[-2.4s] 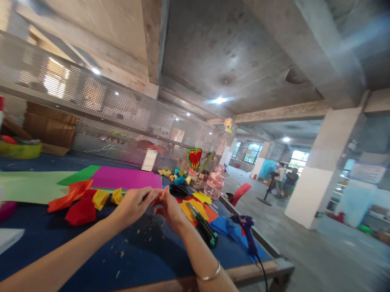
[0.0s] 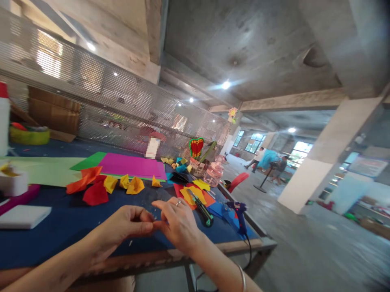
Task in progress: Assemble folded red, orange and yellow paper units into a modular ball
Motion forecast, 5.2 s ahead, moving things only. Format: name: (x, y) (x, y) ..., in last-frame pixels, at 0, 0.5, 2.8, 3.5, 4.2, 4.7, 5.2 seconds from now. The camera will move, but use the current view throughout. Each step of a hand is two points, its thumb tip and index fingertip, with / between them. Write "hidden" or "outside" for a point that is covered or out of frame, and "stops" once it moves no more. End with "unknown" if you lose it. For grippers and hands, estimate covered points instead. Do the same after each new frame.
orange-yellow folded paper unit: (135, 186) (135, 186) (135, 186) (135, 186) (135, 186) (135, 186) (146, 181)
left hand: (157, 225)/(145, 230) (155, 242)/(146, 245) (179, 257)/(182, 252) (167, 278)/(159, 274) (158, 243)/(170, 240) (139, 175)/(139, 171) (144, 175)/(144, 175)
right hand: (151, 219)/(151, 204) (165, 207)/(165, 202) (187, 230)/(178, 219) (168, 266)/(150, 238) (162, 195)/(154, 188) (163, 179)/(155, 181) (158, 183)/(158, 179)

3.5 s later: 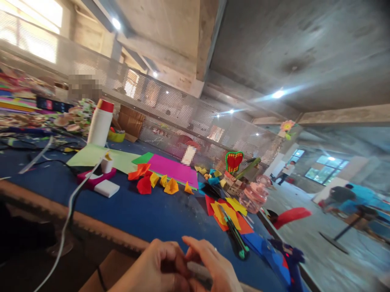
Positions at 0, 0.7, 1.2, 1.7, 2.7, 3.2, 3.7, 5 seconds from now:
yellow folded paper unit: (188, 189) (188, 189) (189, 186) (188, 189) (192, 186) (192, 187) (191, 197) (190, 194)
orange-yellow folded paper unit: (171, 187) (171, 187) (171, 187) (181, 185) (177, 180) (180, 182) (184, 180) (184, 183)
left hand: (191, 290)/(184, 282) (185, 249)/(197, 253) (175, 179)/(176, 175) (179, 179)/(179, 179) (177, 173)/(182, 174) (186, 177)/(187, 177) (189, 184)/(189, 177) (190, 189)/(193, 177)
right hand: (192, 279)/(180, 241) (194, 203)/(188, 194) (196, 187)/(188, 188) (190, 190)/(190, 186) (198, 180)/(195, 183) (197, 181)/(195, 186) (198, 183)/(192, 189) (193, 189)/(194, 176)

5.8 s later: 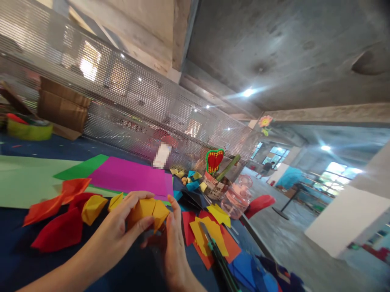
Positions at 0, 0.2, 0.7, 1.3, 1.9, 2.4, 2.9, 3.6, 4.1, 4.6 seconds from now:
yellow folded paper unit: (160, 214) (162, 212) (161, 212) (161, 211) (149, 217) (160, 211) (155, 216) (153, 220) (166, 210) (166, 212)
orange-yellow folded paper unit: (142, 211) (147, 212) (149, 215) (149, 214) (136, 223) (143, 225) (136, 222) (136, 223) (136, 212) (131, 233)
left hand: (152, 211)/(153, 198) (152, 217)/(154, 201) (150, 219)/(156, 203) (149, 217)/(156, 201) (151, 233)/(156, 202) (150, 247)/(156, 202) (154, 235)/(157, 203) (147, 236)/(153, 206) (151, 221)/(147, 204) (69, 220)/(74, 216)
right hand: (172, 213)/(170, 198) (168, 216)/(160, 202) (164, 219)/(161, 200) (160, 217)/(158, 202) (153, 214)/(157, 203) (167, 206)/(170, 200) (162, 209)/(164, 202) (154, 212)/(157, 205) (169, 202)/(168, 203) (170, 201)/(166, 206)

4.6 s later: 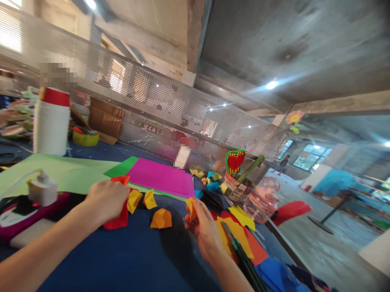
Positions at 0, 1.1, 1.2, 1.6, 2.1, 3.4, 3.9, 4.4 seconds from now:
yellow folded paper unit: (191, 208) (187, 210) (187, 206) (188, 208) (187, 208) (185, 209) (183, 210) (182, 210)
red folded paper unit: (118, 216) (168, 211) (168, 209) (171, 207) (167, 206) (168, 208) (169, 210) (170, 212)
left hand: (119, 207)/(123, 205) (174, 210)/(177, 205) (175, 204)/(177, 203) (174, 200)/(178, 199) (174, 210)/(175, 196) (174, 212)/(179, 198) (173, 214)/(180, 198) (174, 216)/(181, 202)
right hand: (195, 199)/(191, 203) (191, 204)/(189, 199) (188, 205)/(190, 199) (190, 206)/(191, 198) (190, 206)/(191, 197) (186, 209)/(184, 199) (183, 213)/(181, 199) (181, 214)/(179, 198)

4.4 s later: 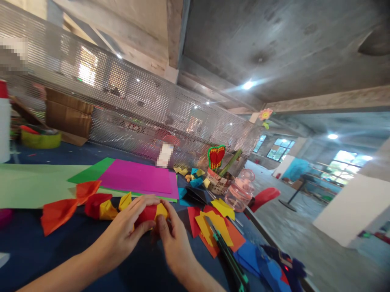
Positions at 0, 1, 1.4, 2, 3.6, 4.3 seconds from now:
yellow folded paper unit: (161, 211) (160, 209) (121, 163) (92, 141) (116, 154) (120, 159)
orange-yellow folded paper unit: (139, 226) (139, 226) (139, 226) (139, 226) (144, 204) (141, 215)
red folded paper unit: (147, 215) (142, 216) (116, 182) (92, 164) (104, 174) (103, 170)
left hand: (153, 218)/(160, 202) (156, 217)/(157, 191) (121, 165)/(121, 171) (91, 145)/(91, 150) (115, 163)/(112, 152) (122, 169)/(113, 153)
right hand: (159, 215)/(158, 199) (176, 200)/(167, 195) (152, 213)/(152, 211) (122, 196)/(106, 190) (147, 197)/(149, 197) (137, 193)/(138, 199)

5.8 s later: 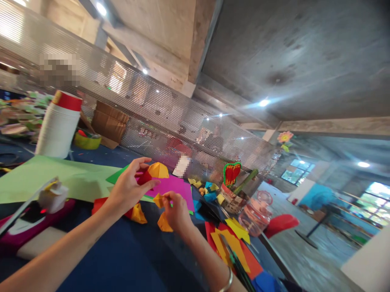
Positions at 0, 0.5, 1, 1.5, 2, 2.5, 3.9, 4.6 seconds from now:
yellow folded paper unit: (158, 170) (162, 177) (166, 185) (170, 193) (169, 194) (171, 195) (173, 201) (173, 202)
red folded paper unit: (145, 178) (157, 196) hidden hidden hidden hidden (164, 220) (165, 221)
yellow folded paper unit: (160, 200) (192, 207) (188, 205) (182, 208) stops
left hand: (159, 181)/(153, 162) (167, 182)/(164, 178) unknown
right hand: (164, 200)/(160, 200) (195, 195)/(186, 195) (189, 204)/(188, 196) (185, 210)/(183, 198) (184, 214)/(182, 201) (184, 212)/(181, 199) (181, 214)/(179, 194) (181, 215)/(178, 193)

